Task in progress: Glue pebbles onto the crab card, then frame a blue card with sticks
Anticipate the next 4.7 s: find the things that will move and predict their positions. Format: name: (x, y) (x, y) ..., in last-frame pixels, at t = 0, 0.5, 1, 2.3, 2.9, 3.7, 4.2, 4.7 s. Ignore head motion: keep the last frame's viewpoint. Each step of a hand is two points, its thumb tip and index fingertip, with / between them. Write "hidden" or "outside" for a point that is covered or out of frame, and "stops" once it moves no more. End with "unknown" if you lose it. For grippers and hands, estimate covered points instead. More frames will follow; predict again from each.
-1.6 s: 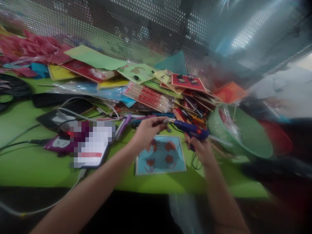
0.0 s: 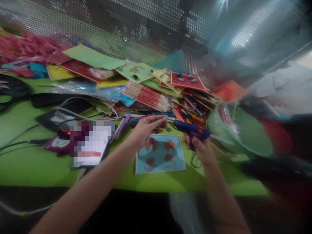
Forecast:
blue hot glue gun: (192, 129) (206, 127) (215, 129) (221, 130) (222, 129) (215, 126) (211, 126) hidden
small light gray pebble: (165, 119) (170, 128) hidden hidden hidden hidden hidden hidden
left hand: (166, 119)/(167, 117) (173, 131)/(171, 126) (171, 141)/(171, 140) (171, 143)/(168, 143) (171, 144)/(172, 141) (150, 123)/(151, 123) (152, 131)/(156, 131) (156, 132)/(156, 131)
right hand: (193, 138)/(188, 143) (210, 135)/(196, 142) (214, 134)/(198, 142) (214, 134)/(200, 142) (221, 135)/(203, 142) (214, 132)/(203, 140) (211, 132)/(200, 139) unknown

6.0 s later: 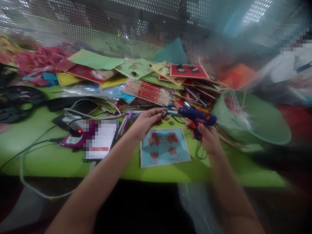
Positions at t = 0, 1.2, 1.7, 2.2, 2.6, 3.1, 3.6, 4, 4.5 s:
blue hot glue gun: (197, 116) (208, 140) (205, 142) (201, 145) stops
left hand: (165, 114)/(166, 110) (169, 119)/(172, 115) (167, 115)/(165, 115) (169, 120)/(167, 115) (169, 117)/(166, 115) (168, 117)/(166, 118) (168, 118)/(164, 119) (167, 116)/(167, 112) (167, 114)/(167, 111)
right hand: (198, 124)/(191, 127) (214, 133)/(216, 137) (165, 117)/(164, 113) (168, 114)/(168, 112) (168, 117)/(164, 112) (168, 118)/(163, 115) (167, 119)/(163, 116) (167, 115)/(170, 111) (168, 115)/(165, 114)

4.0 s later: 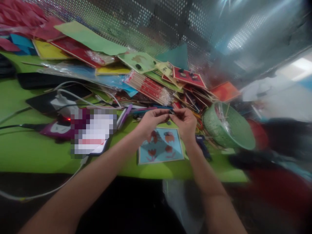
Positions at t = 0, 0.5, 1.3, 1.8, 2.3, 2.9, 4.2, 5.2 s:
small black pebble: (171, 112) (169, 113) (168, 113) (168, 113) (167, 114) (166, 115) stops
right hand: (170, 115)/(173, 112) (171, 115)/(168, 114) (171, 116)/(168, 118) (171, 116)/(169, 114) (170, 116)/(166, 113) (169, 117)/(167, 114) stops

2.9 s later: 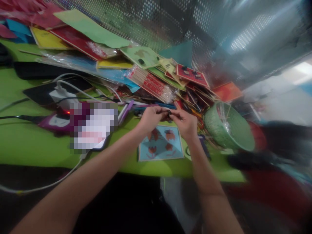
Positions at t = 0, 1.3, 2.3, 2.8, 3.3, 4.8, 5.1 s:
left hand: (176, 112)/(172, 114) (175, 113)/(171, 115) (171, 115)/(170, 115) (171, 114)/(171, 115) (170, 114)/(169, 115) (165, 116)/(167, 118) (165, 117)/(167, 118)

